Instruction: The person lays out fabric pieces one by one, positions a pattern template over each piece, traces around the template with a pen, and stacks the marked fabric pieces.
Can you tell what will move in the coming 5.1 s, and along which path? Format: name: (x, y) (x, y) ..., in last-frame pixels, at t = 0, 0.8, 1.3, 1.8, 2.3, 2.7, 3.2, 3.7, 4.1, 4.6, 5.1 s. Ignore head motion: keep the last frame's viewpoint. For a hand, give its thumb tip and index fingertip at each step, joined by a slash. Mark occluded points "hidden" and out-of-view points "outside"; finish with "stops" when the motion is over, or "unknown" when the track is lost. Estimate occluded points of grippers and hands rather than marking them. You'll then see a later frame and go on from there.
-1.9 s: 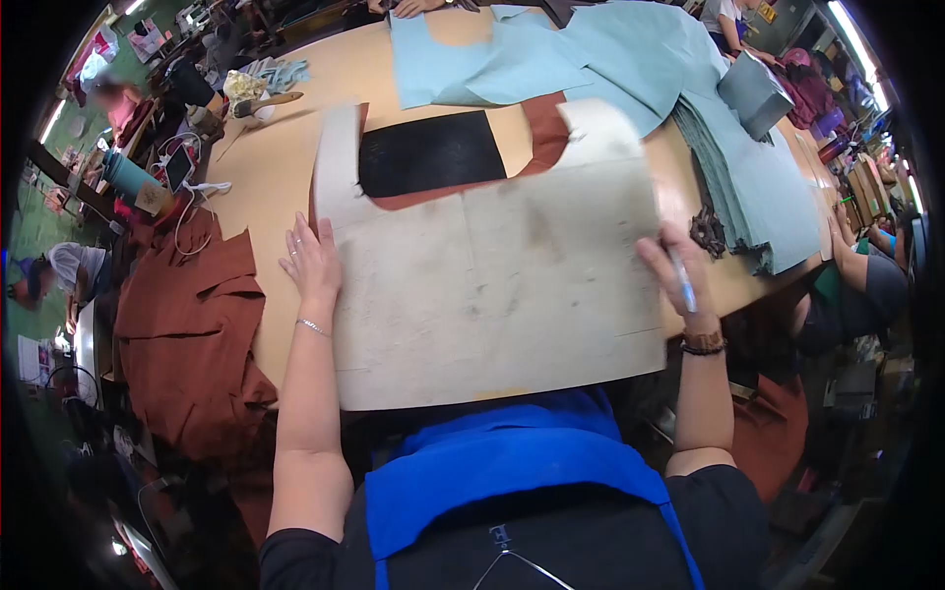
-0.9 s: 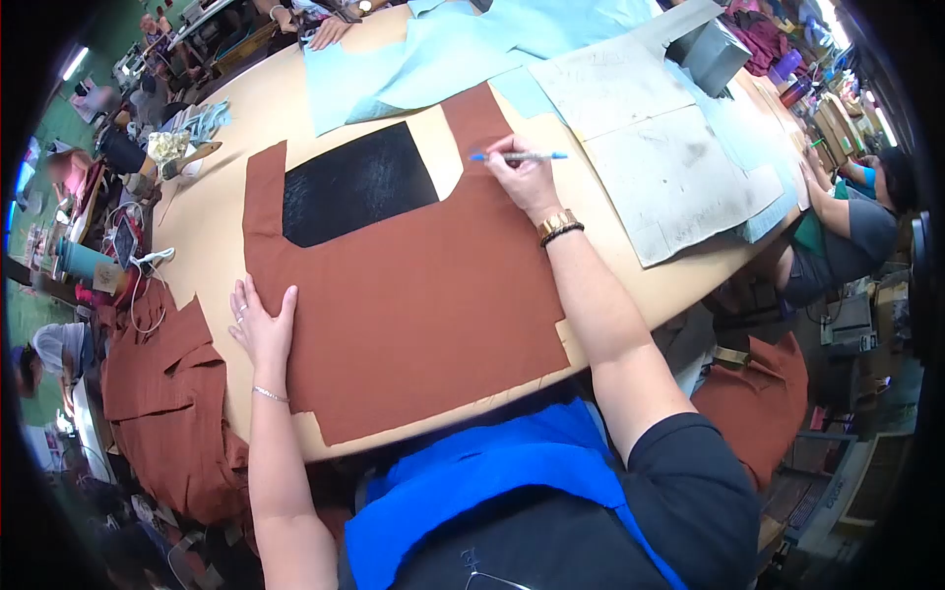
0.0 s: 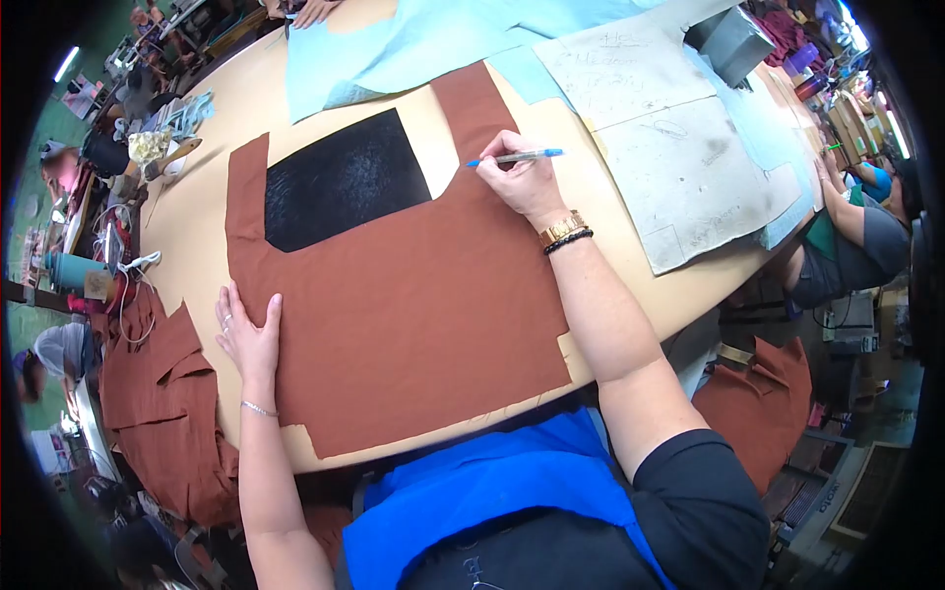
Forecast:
blue ballpoint pen: (515, 158) (512, 151) (540, 141) (559, 141) (549, 141) (554, 192) (521, 257) (429, 374) (439, 406) (721, 448) outside
rust-brown fabric piece: (413, 310) (413, 310) (421, 312) (334, 351) (230, 573) (275, 588) stops
rust-brown fabric piece: hidden hidden hidden hidden hidden (183, 404) (180, 398) (271, 345) (300, 339) (426, 421) (218, 7)
left hand: (274, 299)/(230, 283) (275, 297)/(230, 284) (272, 294)/(241, 291) (190, 343)/(190, 339) outside (258, 577)/(254, 587) (181, 461)/(181, 453) (376, 394)/(376, 384) (357, 430)/(363, 420) (184, 476)/(188, 469) unknown
right hand: (483, 158)/(489, 162) (483, 153)/(484, 154) (514, 115)/(498, 112) (531, 116)/(520, 111) (512, 128)/(513, 117) (520, 179)/(512, 170) (493, 238)/(486, 232) (413, 377)/(389, 360) (428, 399)/(410, 402) (586, 490)/(578, 418) unknown

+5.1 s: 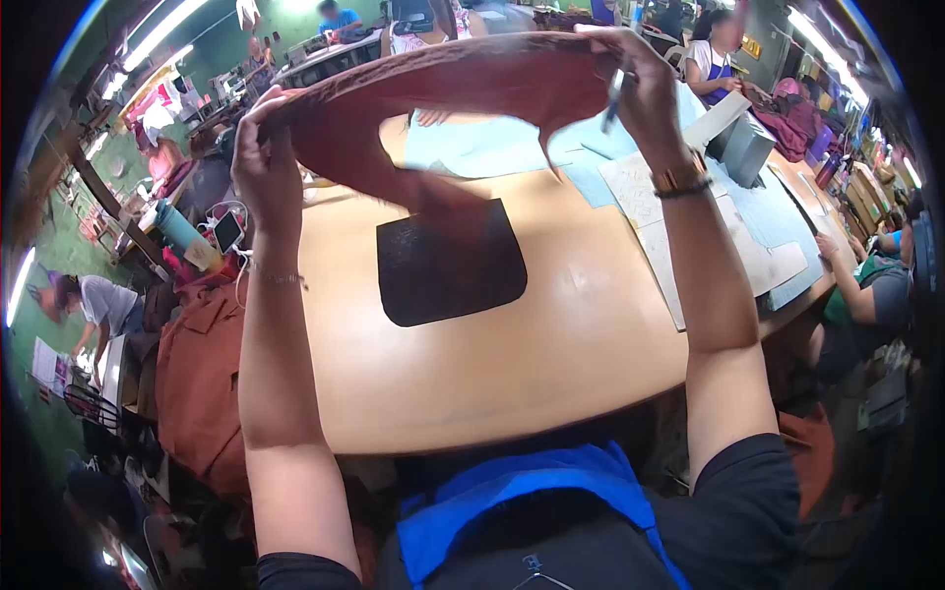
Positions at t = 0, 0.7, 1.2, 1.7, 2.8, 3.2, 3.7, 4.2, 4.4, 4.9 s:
grey cardboard pattern template: (723, 221) (723, 221) (723, 221) (676, 214) (492, 311) (491, 343) (492, 340) (497, 345) (488, 345) (488, 348)
blue ballpoint pen: (614, 97) (614, 348) hidden hidden (673, 255) (622, 297) (617, 293) (622, 292) (621, 300) (630, 296)
rust-brown fabric piece: (443, 96) (482, 326) (492, 346) (494, 345) (525, 203) stops
left hand: (287, 121)/(291, 108) (405, 406)/(414, 391) (412, 437)/(413, 424) (406, 430)/(390, 408) (377, 331)/(391, 320) (381, 360)/(372, 344) (379, 358)/(358, 341) (371, 360)/(355, 341) stops
right hand: (603, 60)/(583, 41) (601, 358)/(598, 344) (743, 292)/(752, 303) (754, 233)/(757, 223) (635, 233)/(617, 232) (597, 299)/(605, 275) (589, 302)/(609, 274) (603, 300)/(611, 281) stops

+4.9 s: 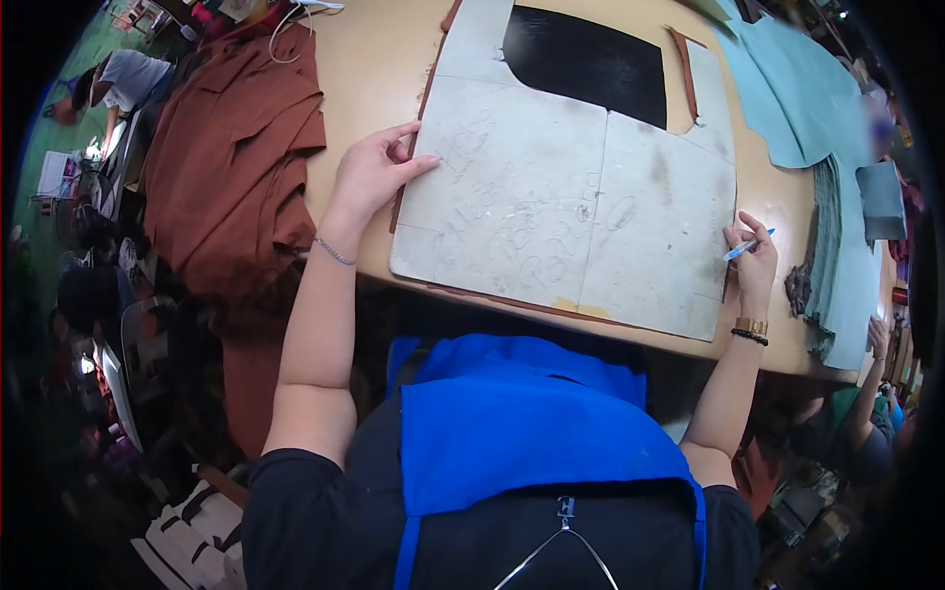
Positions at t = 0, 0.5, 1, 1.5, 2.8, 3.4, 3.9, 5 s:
grey cardboard pattern template: (591, 206) (596, 205) (595, 203) (596, 201) (568, 196) (599, 201) (600, 204) (595, 218)
blue ballpoint pen: (747, 246) (781, 245) (671, 119) (657, 126) (554, 54) (746, 148) stops
left hand: (430, 165)/(414, 129) (470, 137)/(456, 101) (580, 145)/(586, 102) (575, 144)/(570, 102) (551, 147)/(522, 80) (552, 148)/(533, 90) (552, 150)/(535, 90) (554, 164)/(538, 100)
right hand: (726, 229)/(738, 215) (768, 202)/(752, 192) (641, 110)/(639, 107) (627, 115)/(631, 119) (520, 57)/(521, 59) (722, 132)/(720, 134) stops

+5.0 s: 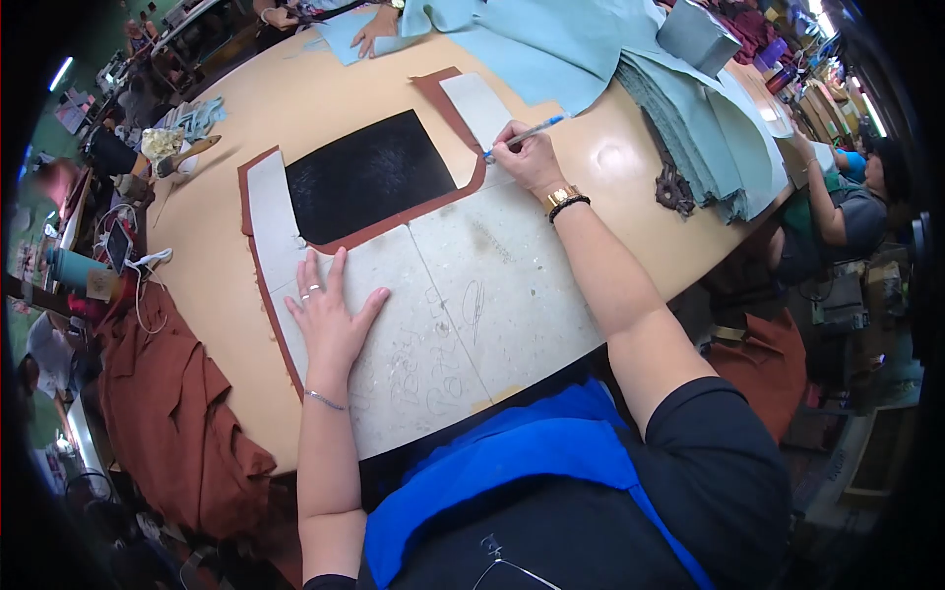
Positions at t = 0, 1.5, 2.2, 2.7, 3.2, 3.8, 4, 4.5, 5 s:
grey cardboard pattern template: (443, 310) (529, 251) (569, 142) (584, 166) (583, 147) (534, 165) (564, 142) (582, 150) (582, 150)
blue ballpoint pen: (524, 136) (692, 228) (758, 219) (727, 168) (737, 171) (708, 158) (717, 180) (677, 194) (585, 216)
rust-brown fabric piece: (406, 218) (417, 197) (385, 95) (429, 119) (508, 253) (540, 312) (513, 323) (415, 341) (261, 538)
left hand: (383, 295)/(338, 253) (356, 304)/(327, 284) (386, 270)/(358, 253) (452, 249)/(425, 235) (477, 245)/(468, 247) (403, 368)/(400, 364) (358, 405)/(341, 398) (297, 306)/(289, 299) outside
right hand: (497, 142)/(499, 144) (650, 198)/(649, 195) (740, 167)/(732, 150) (717, 143)/(721, 138) (730, 136)/(730, 135) (691, 132)/(688, 135) (706, 147)/(700, 148) (665, 167)/(672, 152) (565, 198)/(549, 188)

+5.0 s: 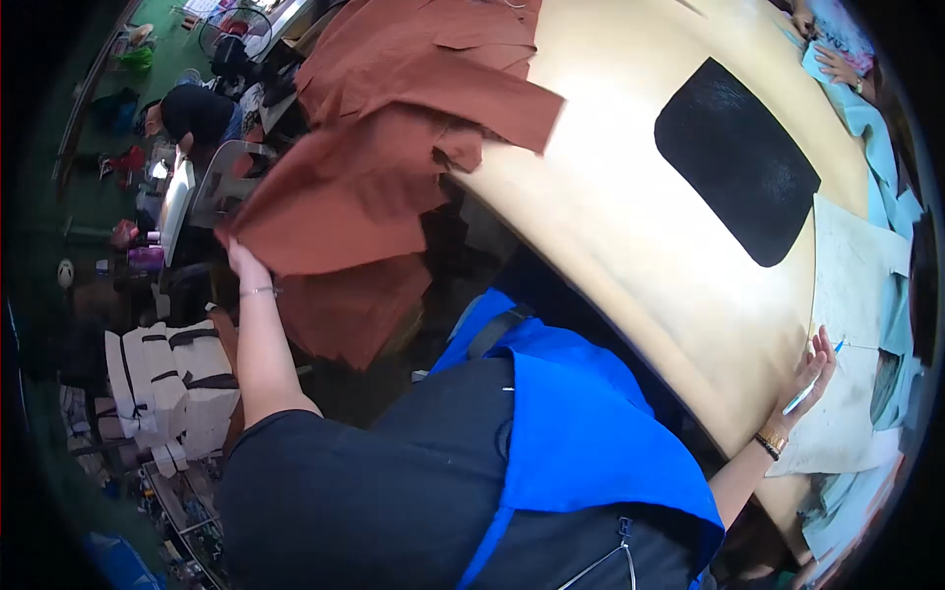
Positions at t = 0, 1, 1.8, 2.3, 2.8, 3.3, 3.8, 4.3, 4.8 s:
blue ballpoint pen: (814, 378) (813, 377) hidden (777, 266) (786, 268) (748, 333) (898, 363) hidden (800, 377)
rust-brown fabric piece: (354, 192) (319, 258) (544, 372) stops
rust-brown fabric piece: hidden (417, 77) (426, 48) (619, 122) (624, 143) (655, 197) (740, 259) hidden (741, 216)
left hand: (232, 232)/(244, 222) (249, 274)/(265, 277) (385, 54)/(377, 48) (659, 215)/(668, 174) (668, 238)/(671, 226) (610, 255)/(637, 231) (597, 79)/(595, 74) unknown

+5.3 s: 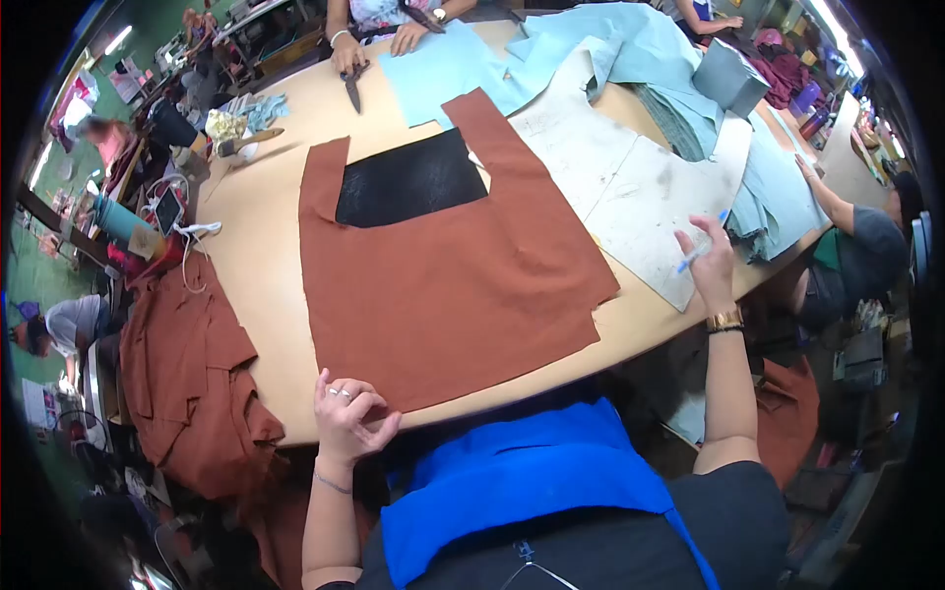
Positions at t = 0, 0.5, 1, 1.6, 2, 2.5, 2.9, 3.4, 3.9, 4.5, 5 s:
grey cardboard pattern template: (628, 184) (628, 184) (628, 184) (631, 182) (735, 96) (480, 164) (439, 266) (459, 298) (459, 291) (474, 292) (429, 314)
blue ballpoint pen: (701, 246) (541, 166) (675, 201) (748, 214) (865, 177) (790, 42) (665, 216) (608, 246) (600, 242) (610, 243) (619, 242)
rust-brown fabric piece: (450, 302) (441, 294) (456, 294) (455, 298) (455, 300) (485, 389) stops
right hand: (676, 233)/(690, 223) (531, 165)/(547, 161) (651, 199)/(673, 182) (737, 196)/(738, 185) (835, 120)/(832, 101) outside (612, 189)/(605, 166) (580, 247)/(591, 217) (575, 248)/(590, 213) (593, 245)/(598, 228) (594, 244)/(597, 227)

